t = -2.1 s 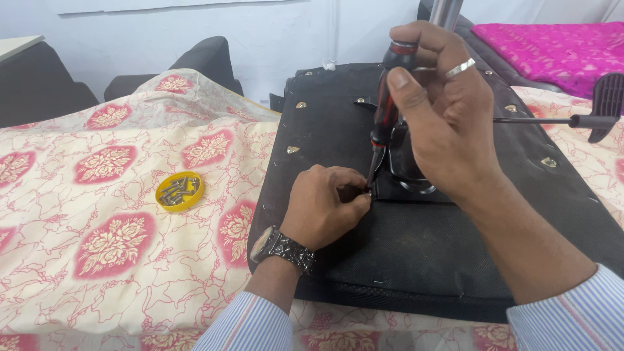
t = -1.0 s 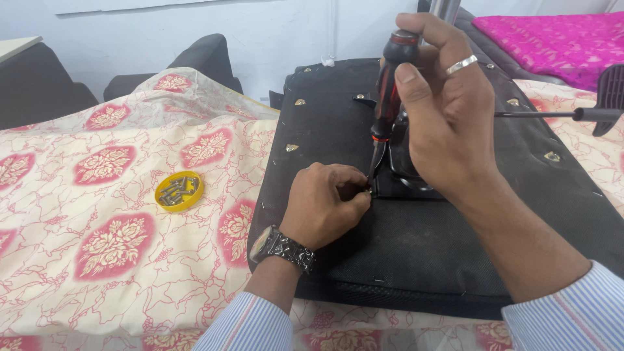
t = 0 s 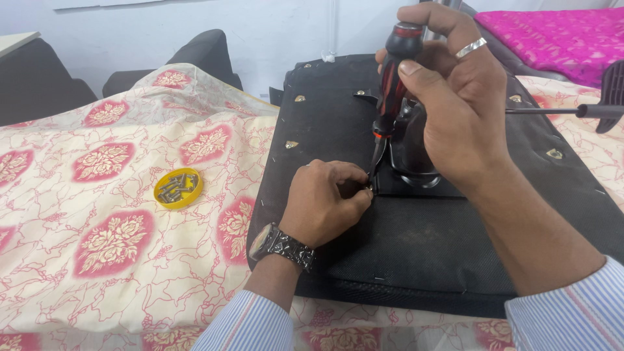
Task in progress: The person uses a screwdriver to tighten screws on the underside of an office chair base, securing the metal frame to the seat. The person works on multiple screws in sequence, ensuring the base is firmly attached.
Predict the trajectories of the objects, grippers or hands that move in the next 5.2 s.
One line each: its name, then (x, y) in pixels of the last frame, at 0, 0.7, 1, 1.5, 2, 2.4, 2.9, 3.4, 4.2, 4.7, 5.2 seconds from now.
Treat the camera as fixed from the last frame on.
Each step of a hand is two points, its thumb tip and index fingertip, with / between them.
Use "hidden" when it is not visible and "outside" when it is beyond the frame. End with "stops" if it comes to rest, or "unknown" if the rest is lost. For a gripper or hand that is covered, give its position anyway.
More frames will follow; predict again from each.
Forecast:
red and black screwdriver: (389, 100) (385, 102) (384, 106) (380, 106) (384, 108) (386, 106) (383, 111) (390, 112) (384, 104) (376, 104) (378, 109)
right hand: (406, 63)/(405, 22) (386, 70)/(394, 22) (380, 75)/(391, 27) (364, 86)/(382, 29) (352, 112)/(394, 39) (368, 101)/(404, 40) (377, 89)/(397, 29) (370, 82)/(401, 22) (383, 70)/(395, 27) (375, 86)/(378, 30) (381, 71)/(385, 29)

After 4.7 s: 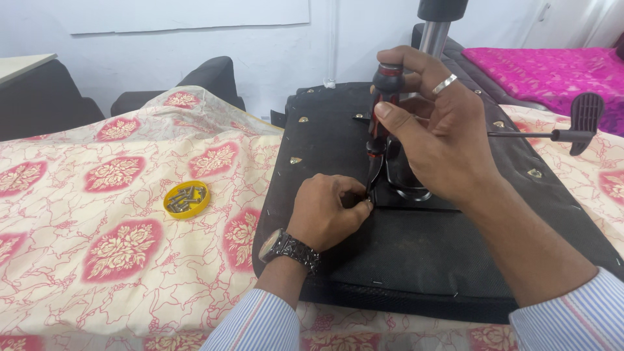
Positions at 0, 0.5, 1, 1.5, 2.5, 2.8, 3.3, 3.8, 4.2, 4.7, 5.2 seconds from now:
red and black screwdriver: (380, 125) (381, 129) (368, 132) (356, 128) (352, 132) (355, 137) (351, 128) (355, 128) (362, 127) (356, 126) (344, 126)
small metal screw: (369, 199) (363, 202) (362, 203) (355, 202) (350, 206) (351, 208) (353, 199) (359, 196) (360, 195) (354, 200) (352, 198)
left hand: (370, 203)/(364, 195) (365, 206)/(361, 194) (364, 205)/(360, 193) (360, 210)/(355, 192) (355, 212)/(351, 198) (354, 212)/(351, 201) (356, 204)/(354, 196) (361, 200)/(360, 195) (360, 200)/(357, 193) (356, 204)/(355, 194) (354, 202)/(351, 193)
right hand: (379, 109)/(382, 61) (385, 96)/(389, 60) (368, 105)/(368, 69) (354, 102)/(354, 63) (347, 102)/(348, 67) (342, 116)/(354, 73) (348, 106)/(344, 61) (356, 113)/(352, 70) (358, 107)/(360, 61) (345, 96)/(356, 66) (329, 95)/(335, 62)

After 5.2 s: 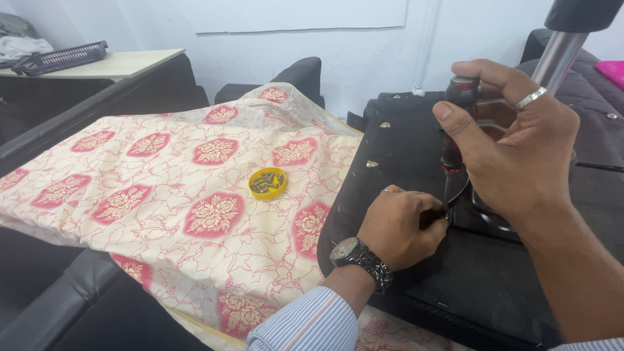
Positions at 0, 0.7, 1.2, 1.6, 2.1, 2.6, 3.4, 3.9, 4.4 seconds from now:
red and black screwdriver: (454, 140) (454, 147) (492, 143) (503, 141) (490, 137) (487, 142) (484, 137) (481, 146) (484, 144)
right hand: (444, 106)/(458, 72) (443, 112)/(459, 77) (485, 122)/(512, 68) (518, 119)/(535, 72) (505, 105)/(515, 65) (493, 111)/(505, 65) (501, 116)/(508, 68) (468, 128)/(496, 75) (471, 119)/(505, 74)

